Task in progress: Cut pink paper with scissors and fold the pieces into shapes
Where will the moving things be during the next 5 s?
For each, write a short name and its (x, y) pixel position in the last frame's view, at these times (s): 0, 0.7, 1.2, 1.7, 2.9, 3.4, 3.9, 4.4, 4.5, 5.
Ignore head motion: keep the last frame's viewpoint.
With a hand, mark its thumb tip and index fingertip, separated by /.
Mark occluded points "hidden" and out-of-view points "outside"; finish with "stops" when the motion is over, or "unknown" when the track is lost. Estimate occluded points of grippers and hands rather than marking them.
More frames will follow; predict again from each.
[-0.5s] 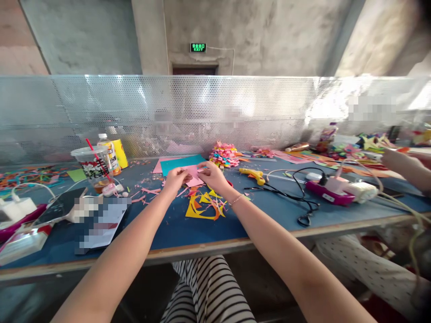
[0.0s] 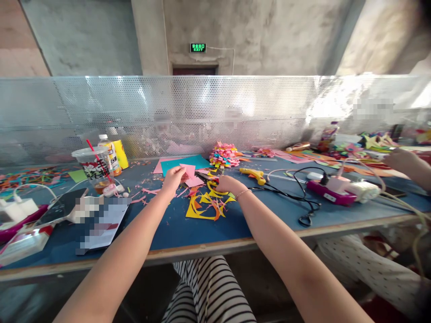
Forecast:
small pink paper square: (188, 171) (178, 166) (174, 160) (175, 161) (174, 161) (175, 163) (190, 168) (194, 173) (194, 173) (184, 169)
yellow-handled scissors: (209, 179) (211, 163) (212, 164) (199, 177) (197, 177) (203, 175) (208, 166) (206, 168) (206, 168) (202, 174)
left hand: (187, 167)/(187, 172) (181, 166)/(184, 162) (181, 164)/(174, 161) (182, 163)/(181, 163) (182, 163)/(180, 162) (181, 167)/(181, 166) (192, 174)/(192, 176) (190, 168)/(192, 171) (192, 171)/(190, 169) (186, 166)/(183, 166)
right hand: (216, 188)/(217, 186) (211, 174)/(217, 168) (207, 168)/(215, 168) (194, 179)/(200, 184) (194, 179)/(201, 186) (197, 174)/(201, 177) (198, 172)/(203, 169) (201, 174)/(205, 168) (200, 174)/(203, 169) (196, 178)/(201, 180)

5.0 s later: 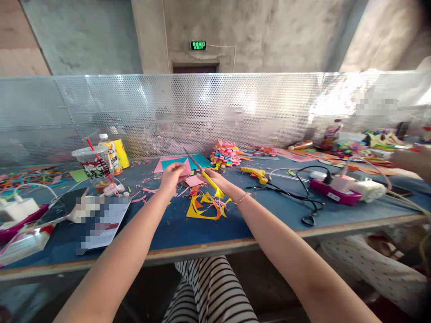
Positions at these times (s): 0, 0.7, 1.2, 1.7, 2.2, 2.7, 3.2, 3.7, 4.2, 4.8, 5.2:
small pink paper square: (185, 168) (182, 165) (183, 165) (184, 166) (186, 167) (186, 167) (185, 167) (186, 167) (190, 169) (193, 171) (191, 174)
yellow-handled scissors: (203, 173) (197, 176) (197, 176) (197, 176) (199, 175) (198, 176) (197, 175) (201, 173) (207, 169) (213, 165) (209, 167)
yellow cut-out paper scrap: (203, 206) (202, 208) (201, 211) (201, 212) (201, 212) (201, 212) (200, 215) stops
right hand: (197, 177)/(202, 179) (193, 175)/(199, 186) (193, 175)/(199, 188) (192, 175)/(198, 187) (196, 174)/(201, 184) (194, 175)/(201, 187) (193, 175)/(199, 190) (198, 167)/(200, 184) unknown

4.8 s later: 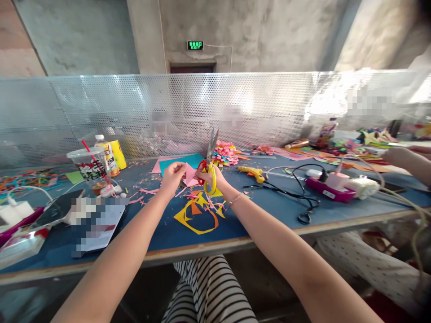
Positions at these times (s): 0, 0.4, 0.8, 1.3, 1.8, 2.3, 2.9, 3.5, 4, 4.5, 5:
yellow-handled scissors: (209, 164) (205, 167) (197, 175) (196, 177) (195, 177) (207, 176) (224, 181) stops
left hand: (187, 166)/(186, 165) (186, 166)/(186, 167) (180, 164)/(179, 167) (181, 166)/(181, 169) (183, 165)/(180, 171) (180, 162)/(179, 164) (192, 169)/(191, 169) (188, 173)/(188, 169) (190, 177)/(191, 172) (189, 172)/(187, 170) (186, 172)/(188, 171)
right hand: (194, 172)/(201, 169) (193, 174)/(199, 173) (192, 178)/(199, 184) (191, 178)/(199, 188) (190, 177)/(198, 189) (212, 178)/(216, 178) (196, 177)/(195, 179) (197, 173)/(196, 170) (198, 170)/(198, 166) (196, 173)/(195, 171) (198, 169)/(195, 169)

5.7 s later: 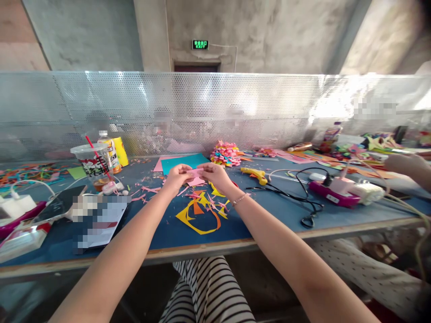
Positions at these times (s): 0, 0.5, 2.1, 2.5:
small pink paper square: (195, 173) (195, 174) (188, 168) (180, 165)
yellow-handled scissors: (228, 182) (228, 182) (209, 177) (216, 174)
left hand: (195, 174)/(191, 169) (195, 174)/(194, 174) (190, 169)/(184, 169) (187, 168)/(183, 166)
right hand: (199, 172)/(197, 168) (198, 175)/(195, 172) (218, 186)/(219, 181) (215, 177)/(221, 179)

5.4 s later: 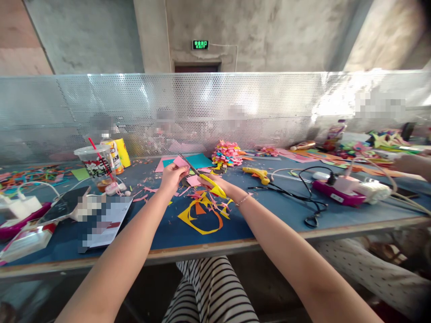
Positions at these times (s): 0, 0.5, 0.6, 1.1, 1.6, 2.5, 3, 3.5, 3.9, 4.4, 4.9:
small pink paper square: (181, 163) (180, 163) (180, 162) (180, 163) (180, 163) (194, 172) stops
left hand: (189, 166)/(186, 165) (188, 166)/(185, 165) (188, 166)/(185, 165) (188, 166)/(183, 167) (187, 166)/(183, 166) (193, 173)/(192, 169) stops
right hand: (197, 179)/(200, 186) (197, 179)/(200, 185) (198, 179)/(200, 185) (198, 178)/(205, 185) (198, 178)/(207, 183) (198, 176)/(198, 178) (199, 176)/(201, 180) (201, 174)/(199, 173) (199, 176)/(198, 173) (200, 176)/(202, 173) (200, 175)/(202, 175)

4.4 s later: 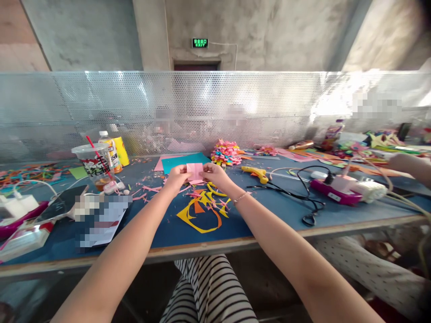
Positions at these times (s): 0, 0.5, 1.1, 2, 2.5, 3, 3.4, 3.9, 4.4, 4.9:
right hand: (199, 174)/(201, 172) (199, 174)/(201, 174) (204, 172)/(202, 169) (201, 173)/(200, 169) (201, 172)/(199, 168) (200, 173)/(199, 172) (200, 173)/(200, 174) (200, 173)/(203, 173) (203, 166)/(202, 168) (199, 173)/(199, 175)

